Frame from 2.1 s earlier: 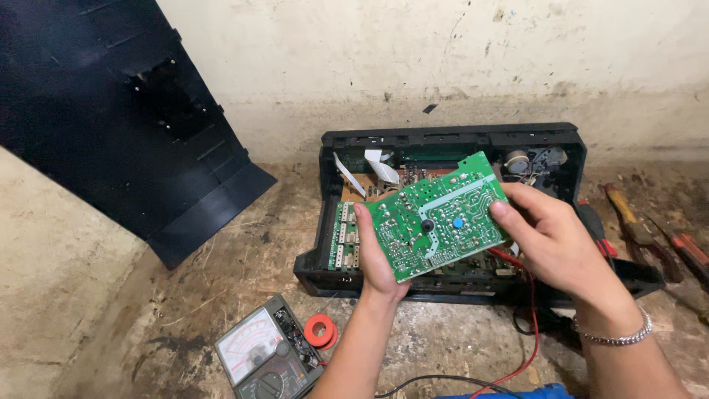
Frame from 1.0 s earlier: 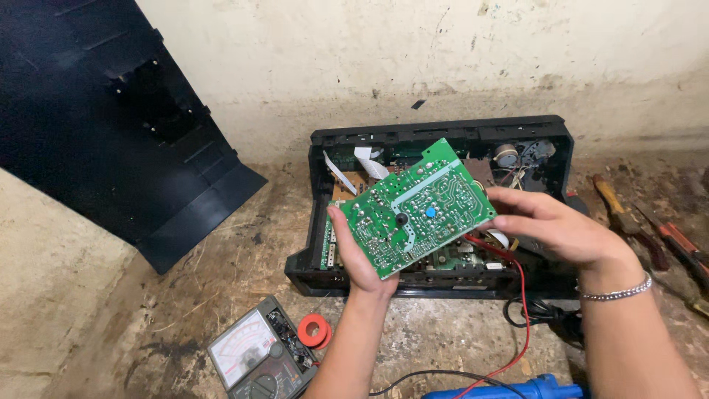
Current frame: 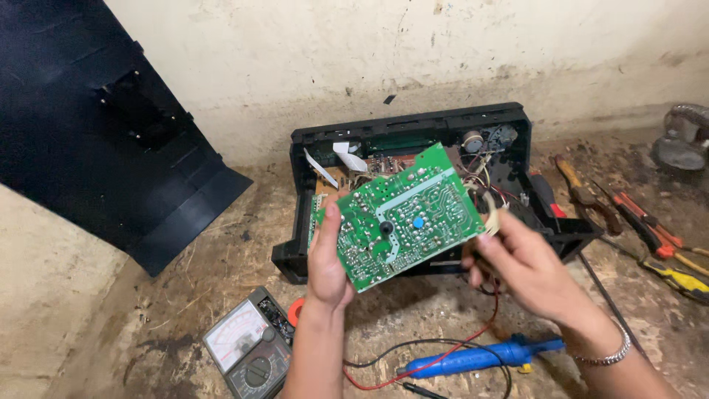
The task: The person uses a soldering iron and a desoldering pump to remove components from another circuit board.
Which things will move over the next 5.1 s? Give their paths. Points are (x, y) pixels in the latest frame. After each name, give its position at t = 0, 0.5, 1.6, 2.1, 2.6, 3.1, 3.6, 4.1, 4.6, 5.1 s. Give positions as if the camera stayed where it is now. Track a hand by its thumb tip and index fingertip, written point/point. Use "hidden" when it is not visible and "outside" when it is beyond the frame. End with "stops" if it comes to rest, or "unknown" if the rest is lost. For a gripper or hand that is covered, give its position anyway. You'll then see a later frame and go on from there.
green circuit board: (403, 218) (406, 292) (403, 297) (403, 297) (403, 297) (403, 297) (398, 296) stops
red multimeter probe: (451, 218) (461, 227) (482, 306) (488, 293) (499, 284) (430, 300) (406, 307) (406, 308) (412, 304) (412, 306)
black multimeter probe: (424, 391) (424, 391) hidden hidden outside (348, 316) (338, 301) (322, 304) (326, 295) (328, 303)
left hand: (330, 207)/(351, 197) (355, 261)/(367, 261) outside/(460, 394) outside outside (326, 339)/(335, 295) (316, 326)/(319, 288) (319, 317)/(320, 285) (327, 306)/(325, 289) (335, 302)/(333, 293)
right hand: (477, 241)/(473, 249) (483, 233)/(482, 222) (487, 288)/(481, 288) (487, 288)/(472, 289) (500, 278)/(483, 262) (415, 294)/(409, 287) (396, 303)/(384, 295) (397, 306)/(385, 296) (402, 303)/(390, 291) (399, 304)/(391, 291)

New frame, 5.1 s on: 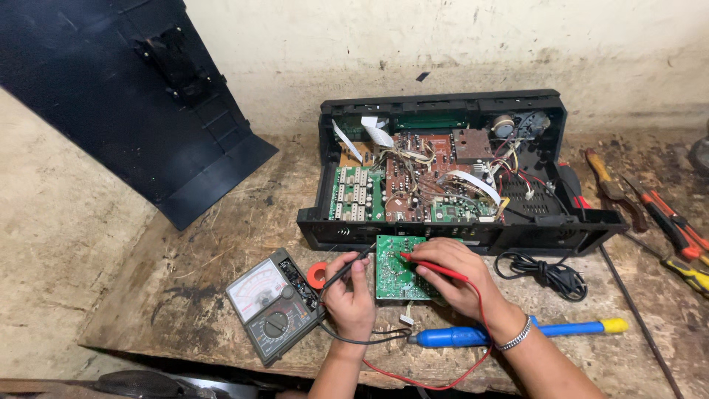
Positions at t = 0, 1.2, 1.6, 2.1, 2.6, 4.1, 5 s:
black multimeter probe: (348, 267) (361, 270) stops
left hand: (356, 265)/(355, 257) (369, 266)/(370, 260) (368, 266)/(370, 261) (371, 268)/(373, 265) (370, 267)/(374, 267) (364, 267)/(369, 265) (368, 265)/(370, 260)
right hand: (419, 270)/(412, 257) (412, 270)/(403, 261) (412, 269)/(403, 263) (412, 270)/(403, 262) (413, 269)/(404, 262) (413, 274)/(402, 267) (412, 277)/(403, 272)

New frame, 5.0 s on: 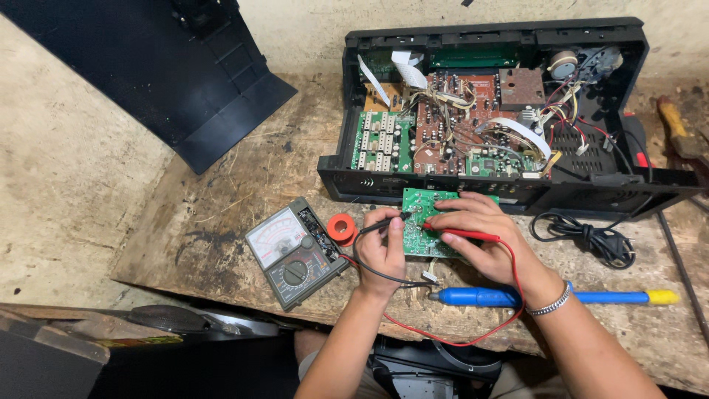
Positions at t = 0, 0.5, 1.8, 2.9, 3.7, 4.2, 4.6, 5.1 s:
black multimeter probe: (383, 223) (384, 223) (393, 230) (374, 229) (382, 247) stops
left hand: (394, 219)/(396, 214) (394, 219)/(396, 215) (405, 222)/(403, 218) (383, 224)/(385, 215) (396, 239)/(395, 237) stops

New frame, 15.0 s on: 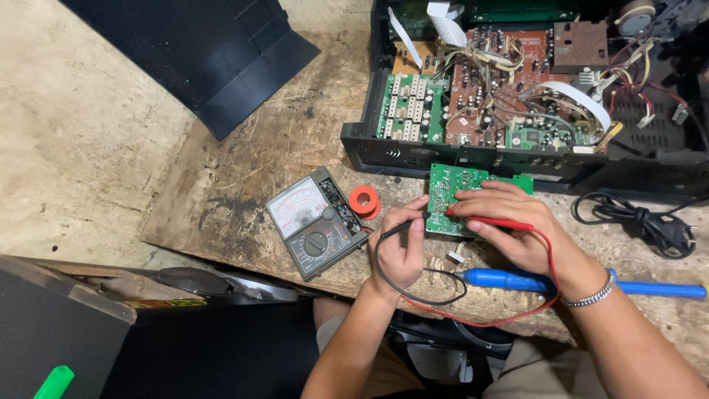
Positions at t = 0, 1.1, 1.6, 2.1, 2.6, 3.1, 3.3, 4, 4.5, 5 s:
red multimeter probe: (493, 221) (494, 221) (494, 217) (494, 219) (499, 216) (497, 217) (496, 217) (493, 217) (490, 219) (530, 233)
black multimeter probe: (399, 228) (400, 229) (400, 228) (401, 228) (413, 235) (424, 241) (425, 240) (422, 241) (423, 241) (417, 248)
left hand: (419, 217)/(421, 217) (419, 217)/(421, 217) (420, 218)/(421, 218) (423, 217)/(423, 218) (430, 225)/(429, 223) (440, 230)/(439, 224) (441, 229)/(440, 223) (439, 229)/(438, 222) (440, 228)/(439, 222) (432, 241)/(431, 231)
right hand: (469, 226)/(456, 218) (470, 224)/(455, 217) (470, 223)/(455, 215) (471, 223)/(456, 215) (474, 220)/(460, 210) (472, 222)/(457, 212) (470, 222)/(456, 214) (469, 222)/(453, 212) (468, 223)/(452, 212) (503, 233)/(484, 215)

